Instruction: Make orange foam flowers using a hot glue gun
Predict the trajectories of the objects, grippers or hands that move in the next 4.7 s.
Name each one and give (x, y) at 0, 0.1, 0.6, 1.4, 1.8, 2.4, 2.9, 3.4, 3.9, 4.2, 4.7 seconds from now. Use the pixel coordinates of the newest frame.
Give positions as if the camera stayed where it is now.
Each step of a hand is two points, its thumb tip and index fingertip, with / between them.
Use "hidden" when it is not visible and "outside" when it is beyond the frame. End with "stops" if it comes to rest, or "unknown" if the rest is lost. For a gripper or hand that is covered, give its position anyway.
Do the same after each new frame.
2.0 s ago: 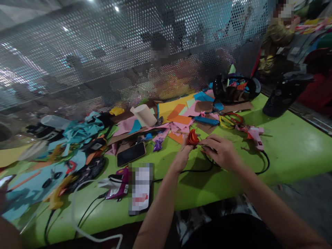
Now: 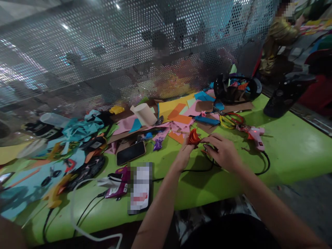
pink hot glue gun: (256, 135) (256, 135) (256, 135) (256, 135) (256, 135) (254, 134) (261, 130) (240, 132) (224, 143) (222, 144) (220, 145)
right hand: (206, 145)/(200, 142) (206, 145)/(200, 141) (208, 143)/(202, 141) (206, 145)/(199, 144) (206, 148)/(198, 145) (253, 143)/(263, 140) (269, 145)/(268, 141) (241, 148)/(239, 143) (224, 152)/(226, 156) (219, 152)/(225, 156) (217, 153)/(226, 159)

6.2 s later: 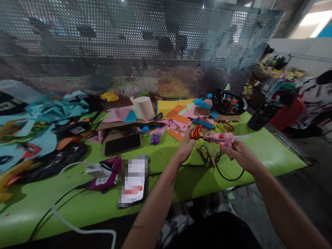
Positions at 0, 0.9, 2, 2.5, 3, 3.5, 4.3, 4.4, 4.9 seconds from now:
pink hot glue gun: (224, 140) (235, 136) (240, 141) stops
right hand: (219, 147)/(224, 152) (232, 139)/(230, 145) (207, 138)/(203, 137) (206, 139)/(204, 142) (207, 139)/(204, 142) (206, 138)/(204, 142) (204, 141)/(205, 143) (204, 141)/(205, 143) (202, 145)/(202, 143)

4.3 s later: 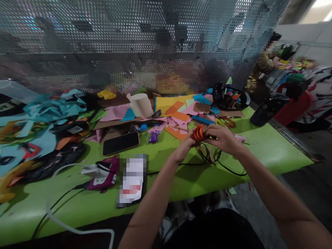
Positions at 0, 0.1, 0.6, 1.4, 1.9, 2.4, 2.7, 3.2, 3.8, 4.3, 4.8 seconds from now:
orange foam flower: (198, 134) (198, 134) (198, 135) (198, 133) (198, 131) (196, 128) (197, 129) (197, 130) (198, 130) (198, 128) (194, 126)
left hand: (196, 143)/(202, 129) (197, 143)/(202, 129) (196, 143)/(202, 130) (197, 142)/(201, 131) (199, 140)/(201, 131) (205, 139)/(200, 130) (205, 141)/(199, 130) (205, 141)/(199, 130) (205, 142)/(200, 132) (203, 138)/(198, 130) (199, 136)/(194, 130)
right hand: (203, 140)/(204, 141) (203, 140)/(205, 141) (201, 143)/(201, 142) (201, 142)/(203, 141) (204, 139)/(205, 135) (206, 138)/(204, 137) (204, 139)/(200, 137) (204, 138)/(199, 137) (201, 138)/(201, 138) (205, 138)/(201, 136) (232, 139)/(236, 140)

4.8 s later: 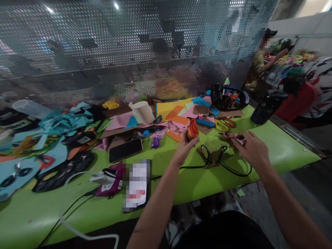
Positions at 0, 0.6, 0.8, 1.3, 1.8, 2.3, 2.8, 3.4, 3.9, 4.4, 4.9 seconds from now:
pink hot glue gun: (238, 138) (238, 140) (237, 135) (226, 138) (227, 140) (227, 137) (224, 137) (223, 136) (225, 138) (226, 138) (240, 133)
right hand: (232, 139)/(236, 140) (241, 147)/(246, 142) (242, 146)/(248, 135) (233, 147)/(227, 143) (228, 149)/(224, 146) (225, 142)/(223, 149) (220, 143)/(219, 149) (220, 142)/(216, 147) (220, 143)/(220, 150) (220, 144)/(222, 150) (237, 134)/(233, 141)

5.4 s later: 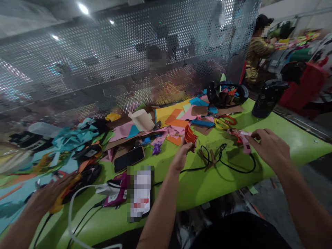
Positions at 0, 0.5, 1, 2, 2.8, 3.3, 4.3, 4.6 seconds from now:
left hand: (192, 144)/(194, 138) (194, 144)/(194, 139) (194, 145)/(195, 136) (195, 145)/(195, 138) (195, 145)/(196, 138) (194, 144)/(196, 138) (198, 151)/(194, 141) (197, 151)/(194, 142)
right hand: (245, 136)/(249, 139) (205, 142)/(197, 142) (200, 143)/(193, 143) (201, 143)/(195, 144) (201, 144)/(196, 145) (201, 144)/(196, 145) (203, 141)/(198, 142) (204, 142)/(200, 142)

